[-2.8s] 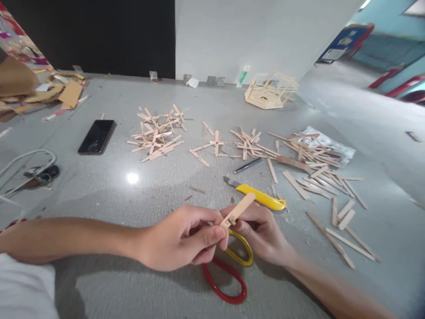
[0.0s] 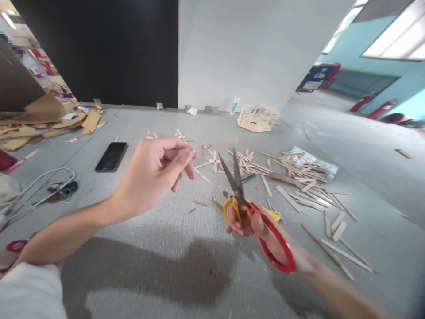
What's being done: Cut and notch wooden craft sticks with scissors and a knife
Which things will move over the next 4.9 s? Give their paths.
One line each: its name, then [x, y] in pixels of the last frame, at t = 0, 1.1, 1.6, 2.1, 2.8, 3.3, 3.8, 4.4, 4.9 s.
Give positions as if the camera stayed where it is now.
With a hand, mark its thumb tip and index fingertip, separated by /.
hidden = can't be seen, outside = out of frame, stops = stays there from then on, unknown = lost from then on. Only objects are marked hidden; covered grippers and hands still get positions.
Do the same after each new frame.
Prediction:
notched wooden craft stick: [203, 148] [229, 224] [226, 221] [216, 215] [227, 224] stops
scissors with red and yellow handles: [247, 207] [234, 249] [232, 248] [228, 249] [234, 251] [234, 256] stops
left hand: [195, 150]/[195, 167] [219, 222]/[212, 240] [217, 208]/[203, 229] [211, 213]/[197, 234] [217, 217]/[204, 237] [214, 219]/[201, 235] [217, 217]/[203, 234] [222, 216]/[204, 233] [220, 215]/[204, 233]
right hand: [250, 216]/[240, 229] [228, 266]/[220, 260] [231, 265]/[216, 257] [224, 262]/[215, 267] [228, 267]/[218, 258] [224, 268]/[216, 265] [220, 261]/[221, 274] stops

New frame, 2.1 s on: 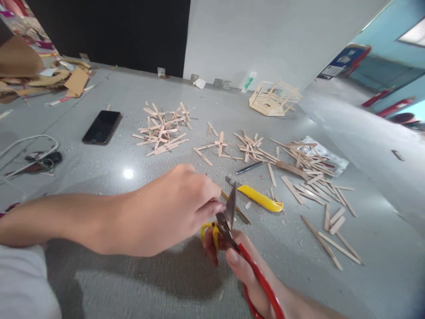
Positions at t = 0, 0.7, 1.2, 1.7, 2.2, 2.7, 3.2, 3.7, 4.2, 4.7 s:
notched wooden craft stick: [224, 204] [237, 217] [231, 219] [232, 221] [234, 220] [234, 219] [241, 220] [238, 222] [237, 220] [248, 219]
scissors with red and yellow handles: [230, 239] [238, 244] [235, 246] [236, 247] [238, 247] [238, 247] [240, 244] [238, 250] [241, 249] [244, 248]
left hand: [218, 202]/[198, 223] [225, 207]/[209, 230] [220, 209]/[204, 227] [225, 207]/[207, 226] [231, 206]/[208, 225] [228, 204]/[208, 224] [234, 207]/[217, 231] [225, 211]/[209, 237] [231, 209]/[220, 236] [238, 211]/[223, 233]
right hand: [226, 253]/[212, 254] [232, 261]/[217, 246] [225, 259]/[213, 252] [220, 252]/[217, 260] [222, 248]/[217, 258] [220, 249]/[217, 258] [228, 255]/[216, 254] [225, 266]/[214, 254] unknown

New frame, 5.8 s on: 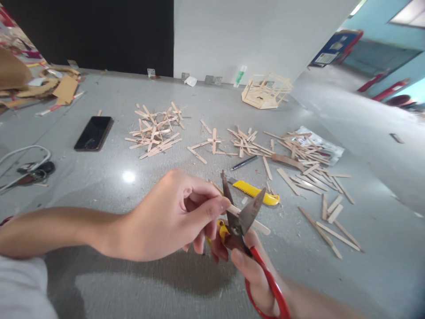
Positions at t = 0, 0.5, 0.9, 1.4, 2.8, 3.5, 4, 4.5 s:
notched wooden craft stick: [244, 217] [244, 219] [244, 218] [244, 208] [244, 210] [240, 214] [237, 219] [230, 222]
scissors with red and yellow handles: [240, 243] [241, 242] [241, 242] [241, 240] [312, 206] [296, 206] [297, 210] [279, 213]
left hand: [234, 211]/[220, 233] [233, 203]/[222, 234] [231, 204]/[223, 233] [230, 194]/[218, 225] [220, 206]/[230, 211] [216, 214]/[226, 222] [220, 218]/[219, 224] [223, 223]/[224, 234]

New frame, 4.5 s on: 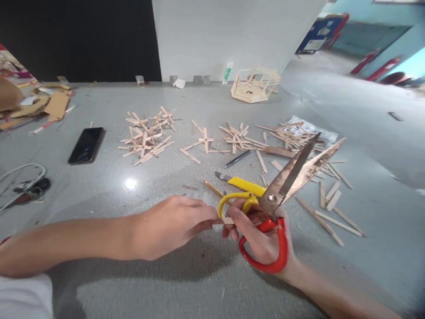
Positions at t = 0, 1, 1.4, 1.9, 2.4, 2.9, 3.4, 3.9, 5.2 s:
notched wooden craft stick: [223, 221] [226, 216] [222, 218] [223, 218] [221, 207] [224, 185] [236, 198] [217, 159] [196, 146]
scissors with red and yellow handles: [269, 207] [274, 202] [285, 213] [284, 220] [284, 214] [283, 212] [261, 223] [225, 203] [267, 164]
left hand: [215, 222]/[218, 233] [208, 220]/[208, 228] [218, 224]/[211, 227] [215, 213]/[216, 229] [218, 212]/[221, 214] [208, 186]/[205, 200] [204, 196]/[206, 203] [194, 170]/[190, 179] [193, 169]/[197, 173]
right hand: [226, 203]/[231, 220] [231, 198]/[235, 219] [232, 204]/[237, 222] [230, 207]/[238, 217] [233, 203]/[234, 206] [241, 206]/[235, 212] [225, 219]/[226, 235] [222, 205]/[229, 207] [263, 166]/[260, 166]

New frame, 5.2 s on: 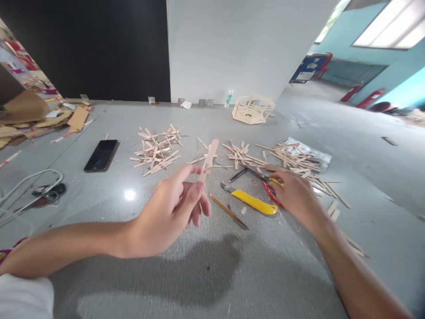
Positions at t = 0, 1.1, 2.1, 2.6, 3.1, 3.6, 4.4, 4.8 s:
notched wooden craft stick: [209, 161] [206, 180] [217, 191] stops
slim gold craft knife: [228, 212] [225, 205] [230, 196] [232, 196] [235, 197] [235, 199] [238, 202] [237, 203]
left hand: [206, 180]/[208, 184] [204, 194]/[206, 205] [209, 206]/[206, 217] stops
right hand: [264, 182]/[261, 182] [231, 213]/[223, 218] [221, 208]/[220, 210] [221, 207]/[222, 209] [220, 207]/[222, 213] [220, 208]/[222, 216] stops

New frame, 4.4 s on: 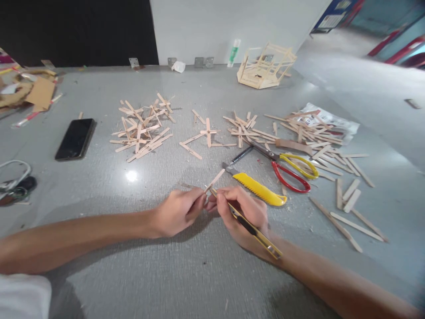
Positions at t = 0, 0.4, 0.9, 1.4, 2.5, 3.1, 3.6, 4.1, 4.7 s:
slim gold craft knife: [246, 223] [245, 224] [248, 224] [246, 225] [245, 224] [238, 229] [241, 230] [235, 235] [232, 235]
left hand: [203, 199]/[202, 211] [203, 196]/[202, 210] [203, 196]/[194, 209] [205, 194]/[196, 208] [205, 194]/[197, 207] [205, 198]/[198, 210] [206, 198]/[197, 210] [205, 198]/[197, 210] [205, 194]/[194, 206]
right hand: [217, 197]/[219, 208] [216, 198]/[218, 208] [214, 208]/[218, 205] [218, 200]/[218, 203] [218, 198]/[216, 206] [218, 202]/[218, 215] [217, 201]/[218, 213] [214, 202]/[217, 217] [212, 205]/[215, 218]

